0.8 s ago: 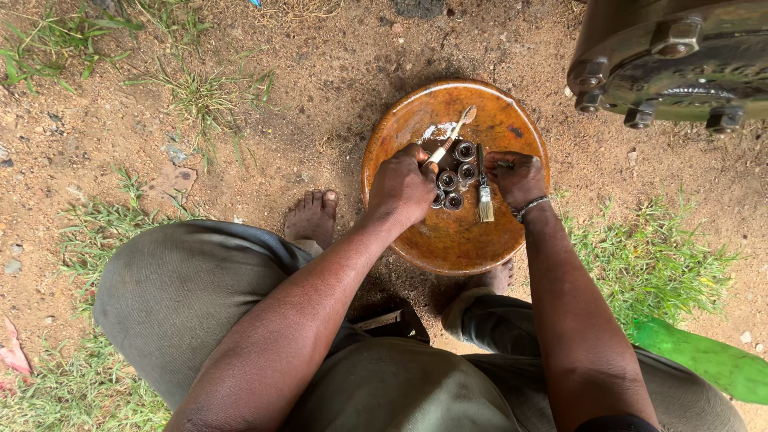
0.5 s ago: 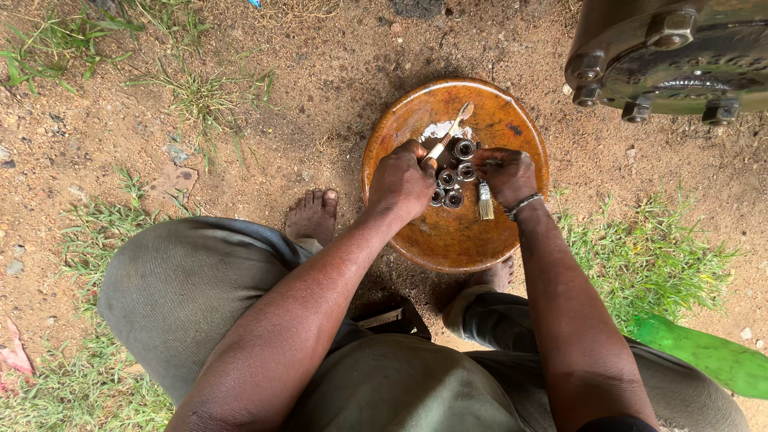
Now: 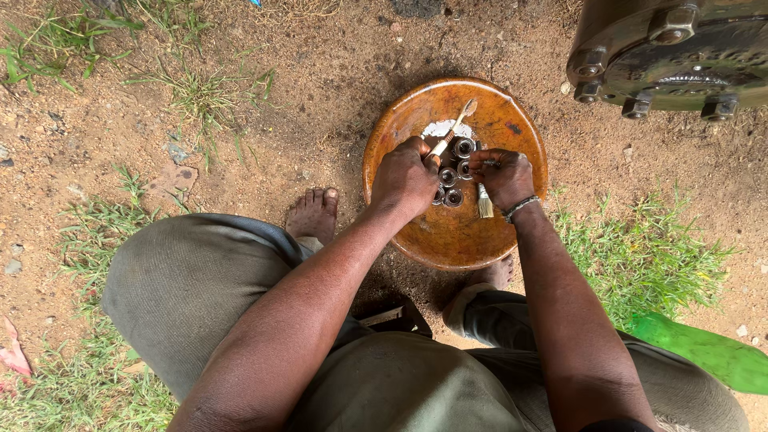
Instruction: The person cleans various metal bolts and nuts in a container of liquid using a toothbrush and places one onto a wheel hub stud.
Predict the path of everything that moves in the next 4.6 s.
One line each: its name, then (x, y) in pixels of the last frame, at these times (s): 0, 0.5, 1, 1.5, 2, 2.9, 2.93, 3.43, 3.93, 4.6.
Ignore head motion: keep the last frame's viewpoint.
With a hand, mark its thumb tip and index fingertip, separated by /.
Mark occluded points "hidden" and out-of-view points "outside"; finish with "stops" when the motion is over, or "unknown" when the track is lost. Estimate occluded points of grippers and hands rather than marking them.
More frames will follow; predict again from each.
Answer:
cream-handled toothbrush: (451, 132) (448, 123) (449, 123) (446, 126) (445, 131) (441, 148) (443, 146) (450, 171) (465, 211) (465, 211)
left hand: (436, 161)/(429, 159) (430, 153)/(423, 154) (431, 153)/(424, 151) (428, 156)/(422, 153) (427, 160)/(425, 152) (425, 180)/(425, 168) (424, 181)/(424, 169) (429, 198)/(435, 189) (423, 207)/(425, 193) (408, 178)/(408, 169)
right hand: (478, 165)/(471, 159) (461, 125)/(453, 142) (464, 144)/(465, 165) (509, 127)/(499, 144) (501, 145)/(505, 147) (483, 203)/(497, 198) (483, 204)/(495, 198) (486, 189)/(485, 183) (468, 212)/(467, 216) (516, 220)/(516, 211)

